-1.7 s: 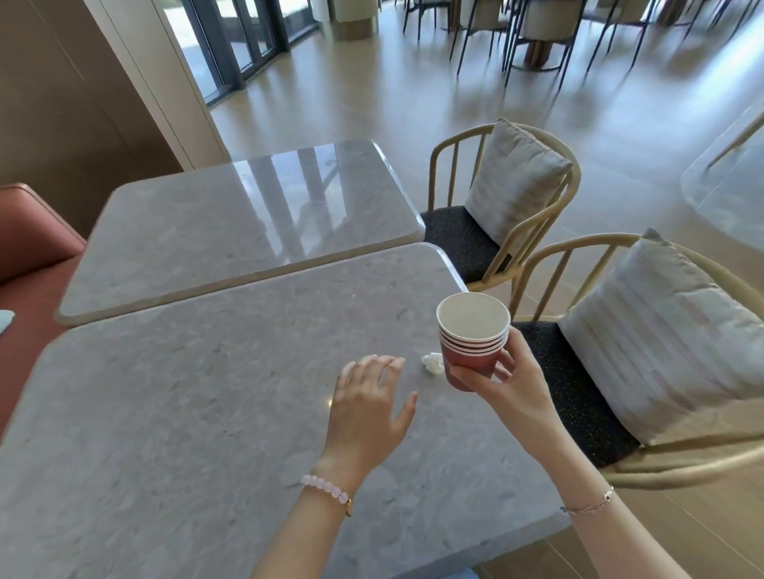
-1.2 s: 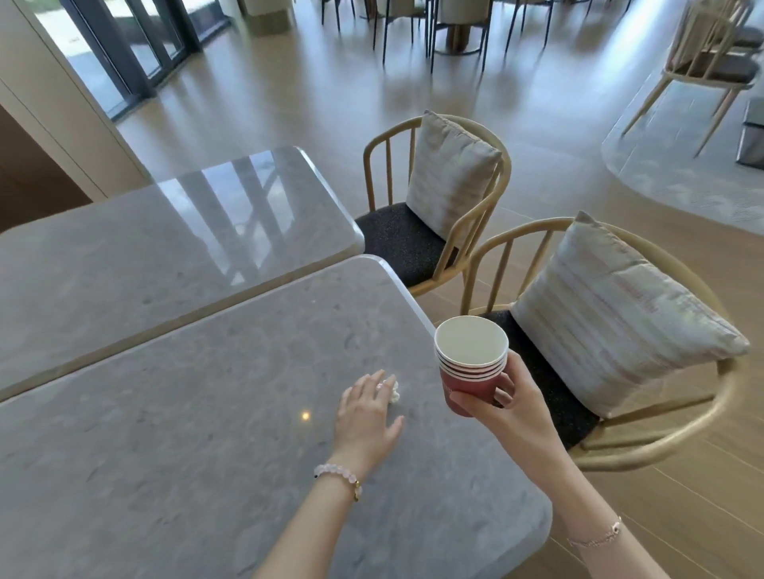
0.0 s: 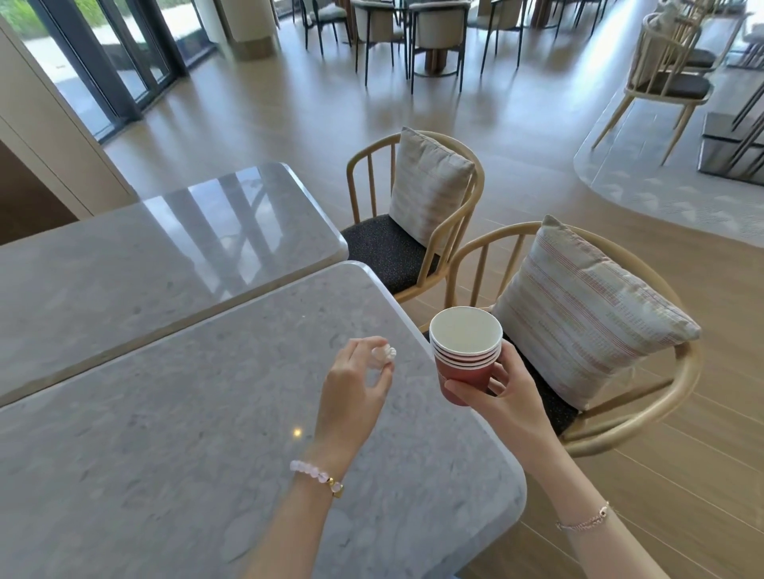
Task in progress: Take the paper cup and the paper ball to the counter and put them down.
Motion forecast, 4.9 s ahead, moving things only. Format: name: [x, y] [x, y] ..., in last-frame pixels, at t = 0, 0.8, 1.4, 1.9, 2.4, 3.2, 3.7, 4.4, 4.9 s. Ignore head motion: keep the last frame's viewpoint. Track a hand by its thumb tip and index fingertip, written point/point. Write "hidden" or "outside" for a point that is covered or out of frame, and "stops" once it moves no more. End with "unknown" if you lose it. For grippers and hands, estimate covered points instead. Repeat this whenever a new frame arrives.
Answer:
stack of red paper cups: [466, 353] [523, 373] outside outside outside hidden hidden hidden hidden
crumpled white paper ball: [384, 353] [426, 358] [671, 474] outside outside outside hidden hidden hidden
left hand: [390, 364]/[387, 345] [442, 367]/[437, 346] [685, 492]/[702, 467] outside outside outside unknown
right hand: [447, 390]/[467, 340] [492, 410]/[533, 357] [723, 576]/outside outside outside unknown

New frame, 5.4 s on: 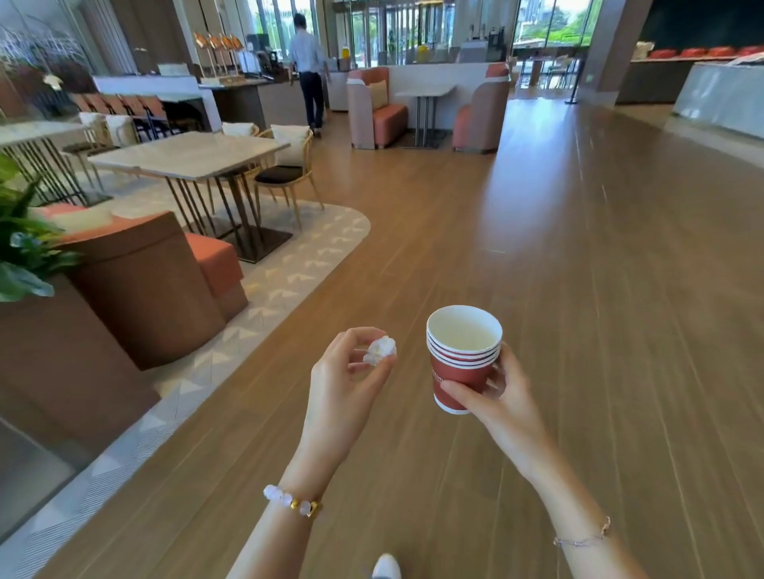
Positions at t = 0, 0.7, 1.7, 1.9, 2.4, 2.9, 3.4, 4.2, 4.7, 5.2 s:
stack of red paper cups: [462, 357] [443, 189] [406, 134] [399, 122] [389, 113] [383, 99] [368, 92] [358, 85] [350, 85] [338, 82]
crumpled white paper ball: [380, 350] [402, 183] [384, 124] [378, 112] [370, 108] [366, 98] [354, 90] [347, 84] [340, 83] [327, 80]
left hand: [394, 352]/[390, 341] [408, 185]/[408, 177] [387, 126]/[386, 119] [381, 114]/[380, 108] [373, 109]/[372, 105] [369, 99]/[368, 95] [356, 90]/[355, 87] [349, 84]/[348, 82] [341, 83]/[340, 82] [329, 80]/[328, 78]
right hand: [440, 389]/[465, 338] [432, 200]/[445, 184] [400, 140]/[407, 131] [394, 129]/[400, 119] [385, 118]/[390, 111] [379, 103]/[383, 98] [365, 96]/[368, 91] [356, 87]/[358, 85] [348, 87]/[350, 84] [336, 85]/[338, 81]

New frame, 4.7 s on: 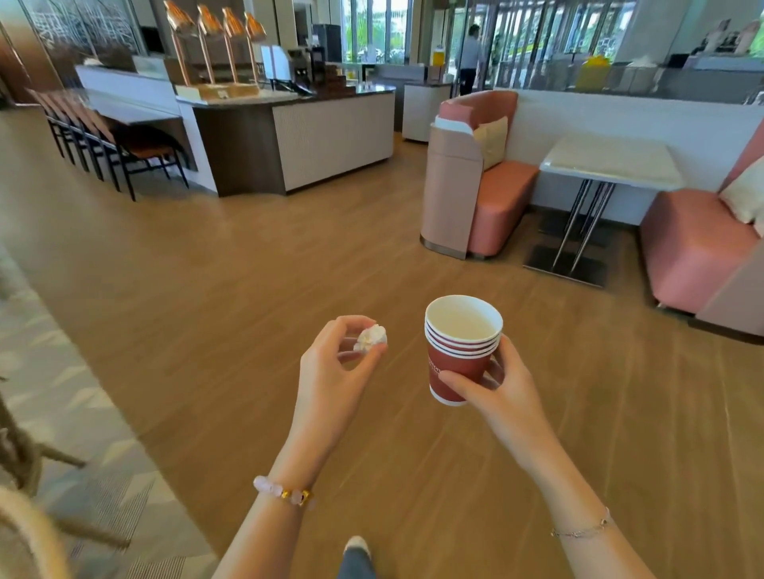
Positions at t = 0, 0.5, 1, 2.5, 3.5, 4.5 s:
stack of red paper cups: [462, 347] [387, 214] [366, 160] [364, 103] [388, 90] [421, 85]
crumpled white paper ball: [371, 338] [332, 203] [331, 153] [346, 98] [375, 85] [410, 83]
left hand: [384, 339]/[381, 327] [339, 205]/[337, 197] [336, 155]/[335, 149] [348, 99]/[348, 96] [377, 86]/[377, 83] [411, 83]/[411, 81]
right hand: [439, 380]/[461, 330] [374, 230]/[389, 206] [358, 169]/[368, 154] [358, 107]/[366, 100] [383, 91]/[392, 90] [417, 87]/[423, 85]

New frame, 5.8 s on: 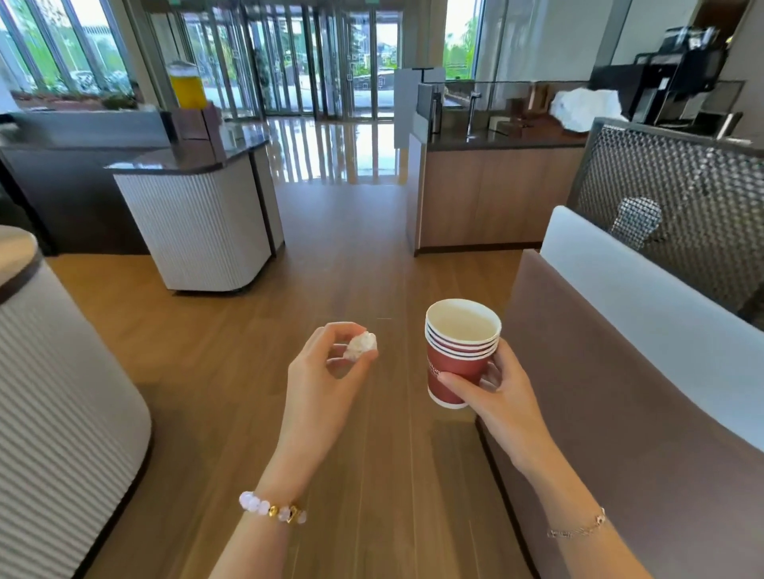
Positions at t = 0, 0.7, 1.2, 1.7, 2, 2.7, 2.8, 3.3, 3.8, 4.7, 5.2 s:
stack of red paper cups: [461, 351] [429, 219] [446, 190] [483, 165] [510, 165] [565, 160] [571, 162] [631, 174] [690, 180] [727, 196] [726, 212]
crumpled white paper ball: [362, 346] [376, 203] [405, 174] [450, 152] [480, 150] [547, 144] [554, 146] [617, 156] [690, 168] outside outside
left hand: [375, 349]/[369, 335] [382, 204]/[381, 197] [409, 174]/[409, 169] [453, 152]/[453, 147] [482, 149]/[484, 145] [548, 145]/[550, 140] [555, 147]/[558, 142] [617, 159]/[621, 152] [689, 169]/[696, 166] [762, 198]/outside outside
right hand: [438, 380]/[463, 328] [412, 229]/[430, 209] [431, 195]/[448, 181] [470, 168]/[485, 158] [496, 167]/[513, 158] [551, 162]/[569, 154] [558, 164]/[575, 155] [616, 173]/[643, 171] [675, 182]/[703, 179] [724, 202]/[732, 199] [723, 212]/[731, 222]

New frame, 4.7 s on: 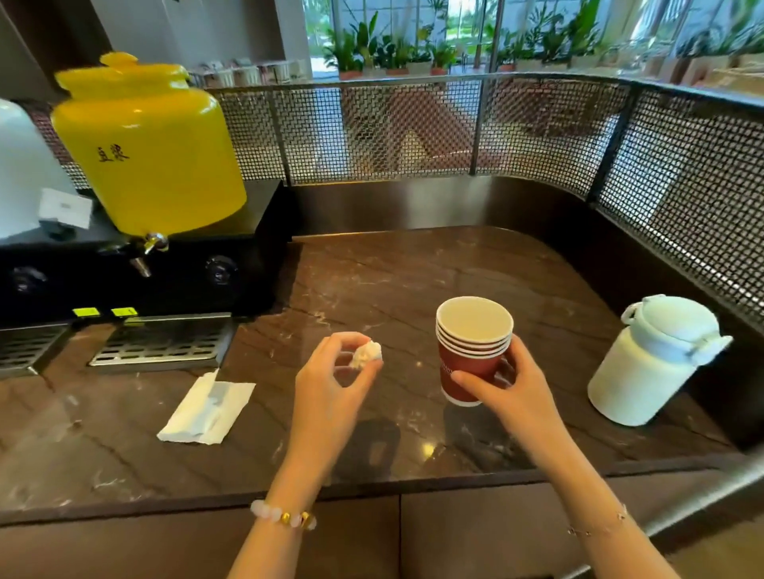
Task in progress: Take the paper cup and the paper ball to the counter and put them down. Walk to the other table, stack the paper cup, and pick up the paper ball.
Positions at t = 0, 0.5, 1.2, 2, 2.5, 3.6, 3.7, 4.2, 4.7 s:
stack of red paper cups: [473, 350] [493, 328] [481, 335] [487, 348] stops
crumpled white paper ball: [366, 355] [396, 331] [393, 360] [395, 373] [395, 373] [395, 373] [395, 373] [395, 373] hidden
left hand: [381, 357]/[375, 344] [408, 335]/[405, 323] [401, 364]/[401, 352] [403, 386]/[394, 351] [404, 361]/[394, 329] [462, 326]/[440, 290] [470, 320]/[446, 290] [585, 354]/[562, 312] outside
right hand: [453, 377]/[483, 328] [477, 349]/[502, 307] [464, 356]/[490, 320] [468, 375]/[496, 329] [494, 356]/[515, 310] [553, 327]/[567, 280] [558, 329]/[574, 282] [690, 385]/[725, 343] outside

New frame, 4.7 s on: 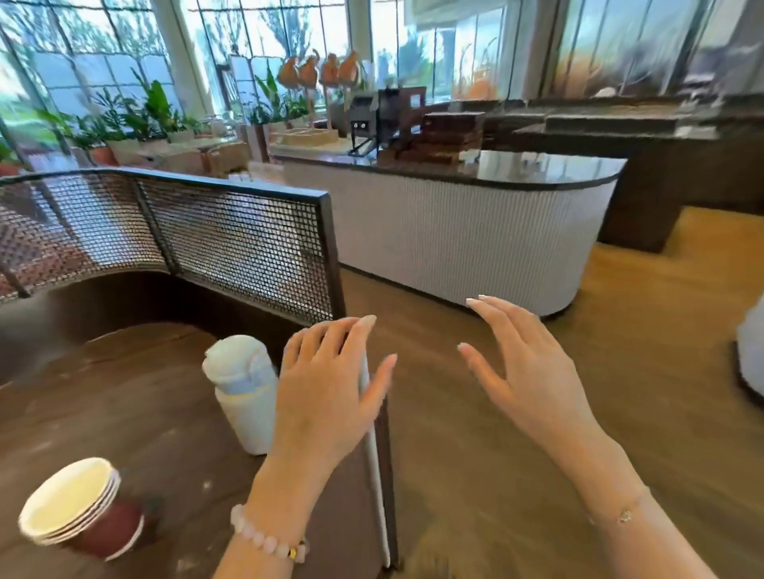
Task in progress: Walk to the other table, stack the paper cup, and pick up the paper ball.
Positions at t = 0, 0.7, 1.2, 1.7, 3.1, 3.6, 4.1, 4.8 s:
left hand: [386, 354]/[367, 324] [559, 290]/[540, 272] [538, 216]/[526, 209] [471, 201]/[460, 194] [286, 168]/[275, 165] [231, 167]/[219, 168] [182, 161]/[171, 161] [117, 156]/[109, 157]
right hand: [461, 345]/[469, 303] [614, 300]/[620, 275] [573, 226]/[580, 210] [501, 193]/[501, 185] [302, 167]/[299, 158] [245, 166]/[240, 159] [197, 156]/[193, 154] [134, 156]/[132, 153]

